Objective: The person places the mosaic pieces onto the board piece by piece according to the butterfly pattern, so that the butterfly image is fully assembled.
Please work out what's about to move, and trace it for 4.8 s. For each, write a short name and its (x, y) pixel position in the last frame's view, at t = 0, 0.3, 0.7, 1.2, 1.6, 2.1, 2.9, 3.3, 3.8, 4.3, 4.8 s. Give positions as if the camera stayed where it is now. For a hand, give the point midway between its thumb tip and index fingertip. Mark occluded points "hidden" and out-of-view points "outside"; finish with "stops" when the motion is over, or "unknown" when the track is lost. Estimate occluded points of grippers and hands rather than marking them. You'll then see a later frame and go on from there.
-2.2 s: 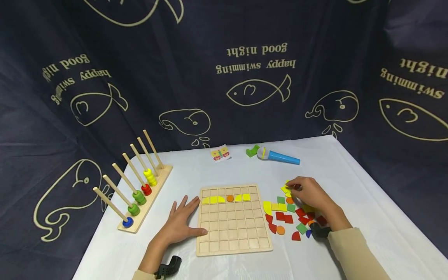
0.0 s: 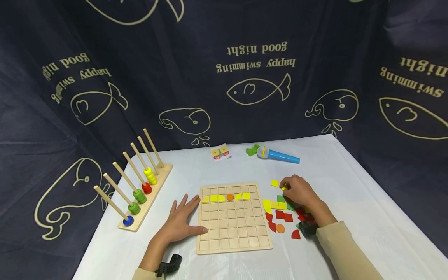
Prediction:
yellow quarter-circle tile: (284, 187) (283, 189) (273, 189) (257, 192) (254, 195) stops
yellow square tile: (289, 182) (289, 182) (289, 182) (289, 182) (289, 182) (289, 182) hidden hidden (286, 182) (277, 182) (262, 185)
right hand: (283, 192) (281, 192) (271, 191) (256, 194) (253, 197) (252, 197) (274, 181) (284, 182) (286, 185) (279, 184) (263, 187)

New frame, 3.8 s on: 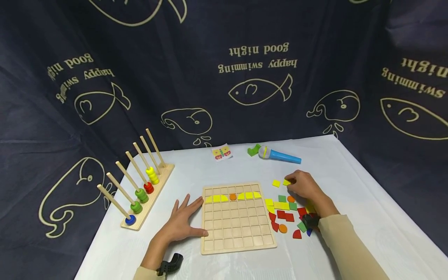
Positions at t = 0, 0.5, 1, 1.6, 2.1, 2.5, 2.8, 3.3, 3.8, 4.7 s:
yellow square tile: (287, 182) (279, 182) (264, 185) (245, 192) (233, 198) (222, 203) (213, 207) (208, 210) stops
right hand: (287, 185) (280, 184) (264, 187) (246, 194) (233, 200) (222, 205) (214, 208) (209, 210) (211, 208) (245, 203)

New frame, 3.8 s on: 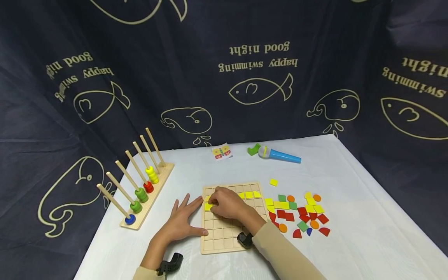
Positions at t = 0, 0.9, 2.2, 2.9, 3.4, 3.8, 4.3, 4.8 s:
orange round tile: (291, 198) (291, 198) (291, 197) (260, 192) (241, 198) (232, 200) (220, 203) (217, 206)
right hand: (211, 207) (245, 203) (290, 198) (259, 194) (239, 199) (230, 203) (218, 206) (216, 208)

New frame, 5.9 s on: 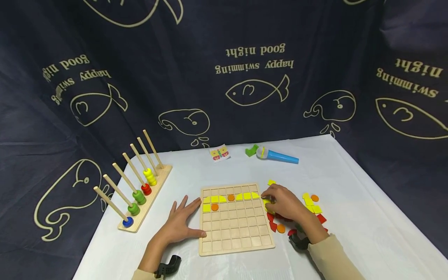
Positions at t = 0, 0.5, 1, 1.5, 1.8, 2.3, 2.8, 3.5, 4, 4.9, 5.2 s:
yellow square tile: (266, 201) (267, 203) (268, 201) (268, 200) (268, 198) (255, 198) (239, 201) (223, 207) stops
right hand: (265, 203) (268, 203) (268, 203) (268, 203) (268, 202) (255, 200) (239, 203) (222, 208) (228, 207) (257, 192) (267, 195)

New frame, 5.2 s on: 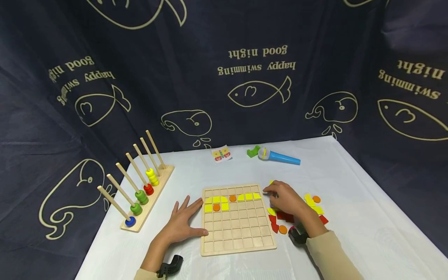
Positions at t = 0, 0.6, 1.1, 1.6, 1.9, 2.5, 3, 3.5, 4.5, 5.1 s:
green square tile: (284, 199) (284, 199) (284, 199) (274, 196) (265, 197) (244, 201) (236, 205) stops
right hand: (268, 196) (285, 201) (284, 200) (274, 198) (265, 198) (245, 202) (237, 207) (238, 205) (269, 182) (272, 185)

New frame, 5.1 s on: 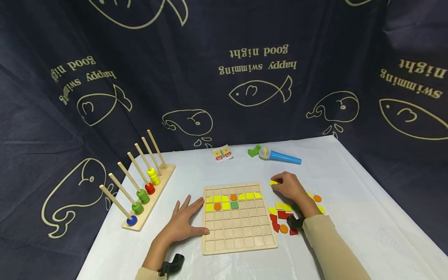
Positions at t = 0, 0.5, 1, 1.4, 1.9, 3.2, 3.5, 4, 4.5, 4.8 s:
yellow square tile: (274, 183) (271, 181) (264, 187) (255, 195) (244, 202) stops
right hand: (273, 184) (270, 183) (263, 188) (253, 197) (243, 204) (257, 203) (271, 204) (285, 209) (285, 228) (285, 232)

